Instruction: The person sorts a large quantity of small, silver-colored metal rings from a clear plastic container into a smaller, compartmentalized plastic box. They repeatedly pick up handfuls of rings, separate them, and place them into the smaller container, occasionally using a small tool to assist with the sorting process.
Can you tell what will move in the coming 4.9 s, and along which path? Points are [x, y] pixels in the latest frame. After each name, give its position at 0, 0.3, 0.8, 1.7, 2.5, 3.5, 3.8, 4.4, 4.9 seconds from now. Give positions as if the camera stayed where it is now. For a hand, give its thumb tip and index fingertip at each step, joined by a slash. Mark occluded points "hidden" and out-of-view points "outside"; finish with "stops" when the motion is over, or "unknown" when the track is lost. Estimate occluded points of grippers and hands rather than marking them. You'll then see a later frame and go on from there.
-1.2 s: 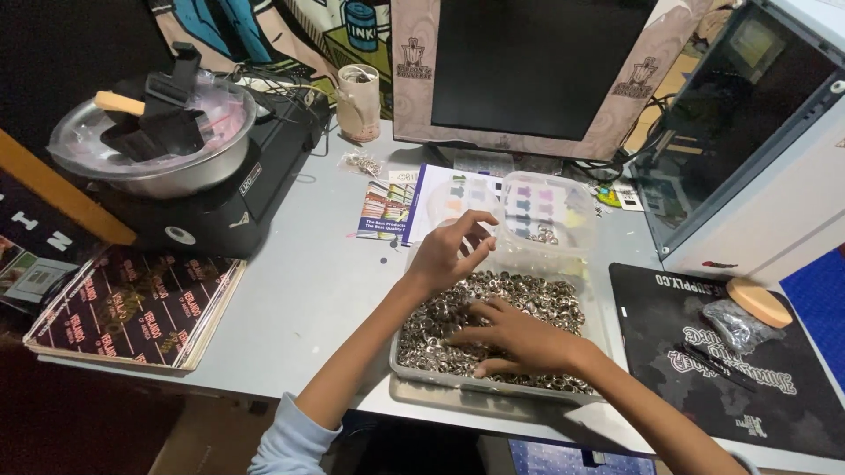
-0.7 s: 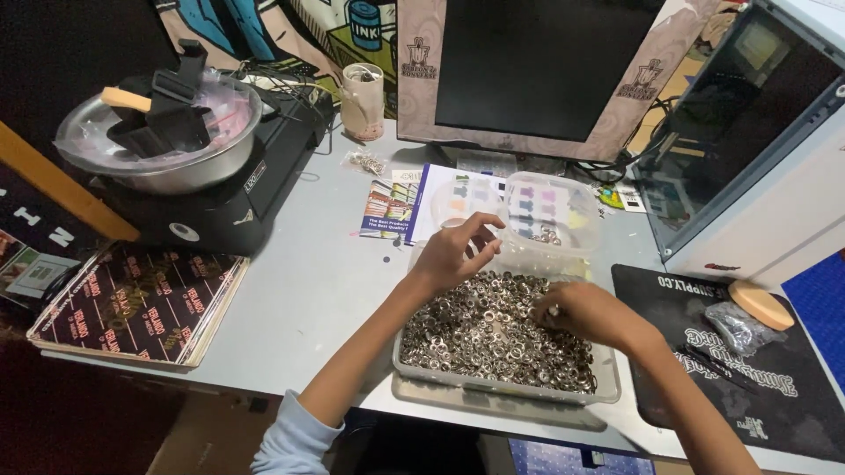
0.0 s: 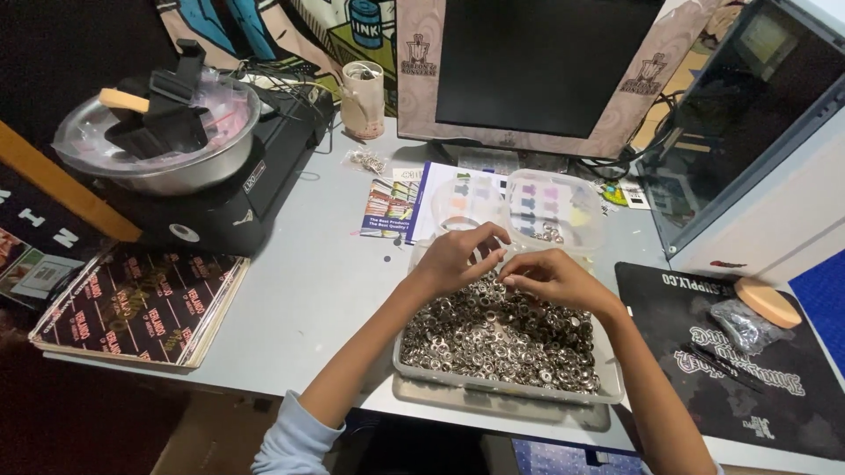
small silver metal ring: [504, 278] [506, 272] [512, 274] [514, 273] [512, 269] [500, 245] [487, 220] hidden hidden
small silver metal ring: hidden hidden hidden hidden hidden hidden [528, 316] [519, 270] [514, 274]
left hand: [502, 255]/[505, 243] [505, 260]/[506, 253] [505, 276]/[506, 268] [509, 277]/[511, 257] [511, 271]/[514, 259] [500, 252]/[499, 241] [488, 226]/[486, 220] [490, 231]/[491, 217] [504, 277]/[509, 268]
right hand: [505, 284]/[494, 284] [510, 285]/[498, 280] [511, 279]/[508, 274] [514, 280]/[513, 279] [520, 275]/[516, 272] [527, 305]/[521, 294] [528, 320]/[517, 306] [524, 275]/[518, 266] [517, 279]/[515, 270]

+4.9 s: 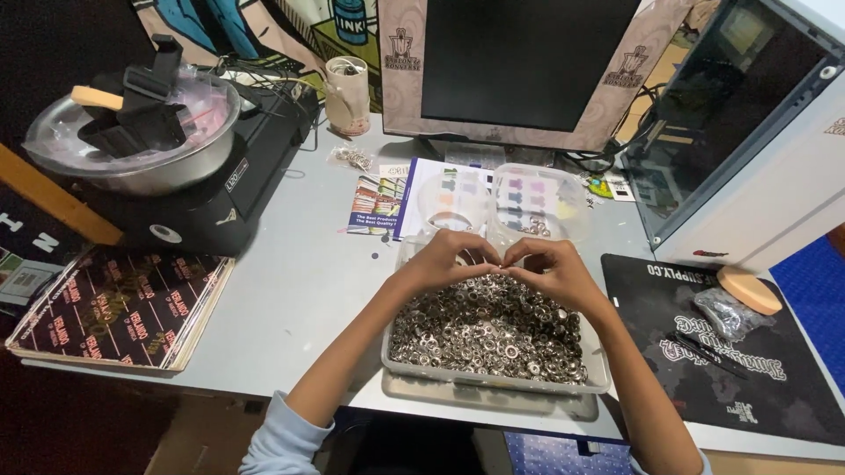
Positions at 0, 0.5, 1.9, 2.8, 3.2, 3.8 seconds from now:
left hand: [492, 271]/[497, 262] [496, 273]/[498, 264] [471, 322]/[474, 311] [492, 269]/[499, 270] [498, 279]/[504, 264] [496, 265]/[499, 259]
right hand: [505, 273]/[503, 264] [510, 272]/[500, 264] [522, 305]/[532, 304] [503, 273]/[492, 260] [508, 271]/[501, 259] [511, 269]/[500, 253]

